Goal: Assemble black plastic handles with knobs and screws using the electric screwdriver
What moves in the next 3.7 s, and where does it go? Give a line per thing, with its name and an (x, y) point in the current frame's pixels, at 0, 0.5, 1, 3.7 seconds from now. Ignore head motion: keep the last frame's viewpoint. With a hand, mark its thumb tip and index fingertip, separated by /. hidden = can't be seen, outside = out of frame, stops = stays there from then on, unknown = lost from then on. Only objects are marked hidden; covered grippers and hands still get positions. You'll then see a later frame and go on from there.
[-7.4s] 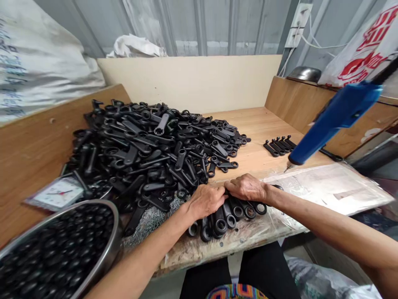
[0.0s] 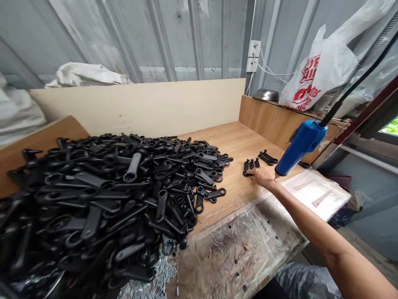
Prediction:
set of three black handles: (251, 167) (244, 187) (209, 261) (203, 266)
pair of black handles: (268, 158) (268, 158) (268, 158) (293, 227)
right hand: (249, 177)/(249, 174) (249, 200)/(243, 199) (220, 298)/outside (305, 246)/(297, 243)

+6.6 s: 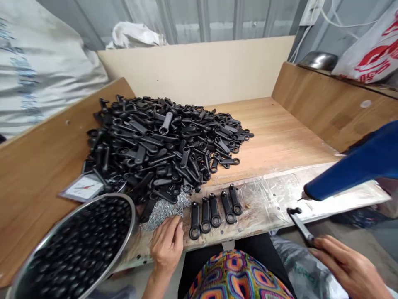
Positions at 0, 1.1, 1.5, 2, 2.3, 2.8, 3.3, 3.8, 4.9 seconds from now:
black plastic handle: (302, 228) (238, 192) (245, 196) stops
small silver screw: hidden hidden hidden hidden hidden hidden (171, 196) (211, 167) (245, 171)
left hand: (179, 226)/(180, 219) (165, 235)/(164, 225) (160, 238)/(143, 230) (163, 237)/(153, 226) (156, 238)/(143, 228) (160, 240)/(153, 229) (169, 228)/(170, 219) (167, 228)/(165, 220) unknown
right hand: (314, 253)/(312, 250) (206, 201)/(205, 208) (179, 226)/(177, 228) (186, 226)/(183, 233) (174, 227)/(175, 232) (176, 216)/(177, 225) (174, 203)/(172, 200) (212, 172)/(213, 174) (246, 172)/(246, 177)

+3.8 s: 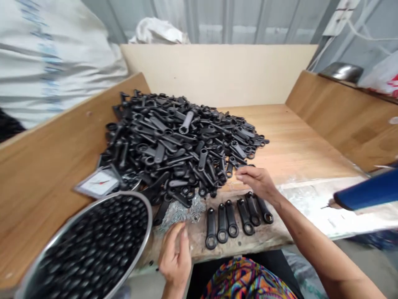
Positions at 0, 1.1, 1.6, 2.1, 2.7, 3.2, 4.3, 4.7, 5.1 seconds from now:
small silver screw: (236, 174) (267, 179) (260, 185) (257, 190) (262, 195) hidden hidden hidden hidden
right hand: (238, 178)/(237, 180) (268, 181)/(268, 186) (264, 187)/(262, 189) (262, 191)/(259, 193) (269, 217)/(264, 210) (260, 232)/(254, 219) (262, 226)/(255, 222) (263, 233)/(257, 231) (271, 229)/(264, 224)

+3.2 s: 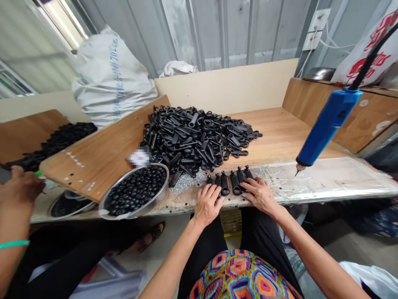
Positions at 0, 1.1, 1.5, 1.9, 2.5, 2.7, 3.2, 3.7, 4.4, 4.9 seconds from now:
black plastic handle: (249, 176) (248, 175) (249, 175) (250, 177) (248, 178) (244, 177) (243, 180) (242, 180) (242, 180) (240, 175)
left hand: (220, 197)/(221, 188) (231, 193)/(239, 191) (209, 195)/(213, 187) (219, 195)/(227, 189) (232, 197)/(241, 190) (231, 196)/(240, 189) (215, 195)/(222, 186) (203, 193)/(205, 181) (201, 183)/(207, 177) (207, 194)/(208, 185)
right hand: (244, 194)/(240, 185) (246, 189)/(241, 187) (246, 192)/(242, 192) (252, 189)/(248, 187) (247, 194)/(242, 192) (244, 194)/(241, 193) (246, 195)/(242, 193) (210, 204)/(207, 196) (211, 200)/(210, 200) (231, 187)/(227, 183)

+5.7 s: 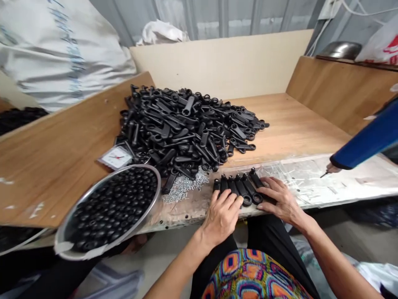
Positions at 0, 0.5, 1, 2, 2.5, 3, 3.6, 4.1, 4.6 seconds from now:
pair of black handles: (247, 189) (244, 190) (245, 189) (242, 180) (240, 179) (240, 179) (240, 179) (240, 179) hidden
black plastic handle: (257, 182) (254, 182) (254, 182) (252, 176) (250, 174) (250, 174) (250, 174) (250, 174) hidden
black plastic handle: (247, 147) (247, 147) (247, 147) (247, 147) (247, 147) (245, 147) (268, 173) (256, 174) (256, 174)
left hand: (239, 210)/(244, 199) (239, 212)/(248, 204) (228, 211)/(237, 203) (273, 221)/(279, 184) (269, 215)/(275, 189) (270, 218)/(276, 190) (267, 219)/(276, 185) (269, 219)/(275, 190) unknown
right hand: (259, 203)/(257, 191) (254, 204)/(252, 195) (260, 202)/(257, 195) (278, 193)/(272, 193) (261, 156)/(257, 156) (254, 151)/(253, 150) (276, 181)/(276, 183) (269, 175)/(266, 175) (200, 183)/(196, 188)

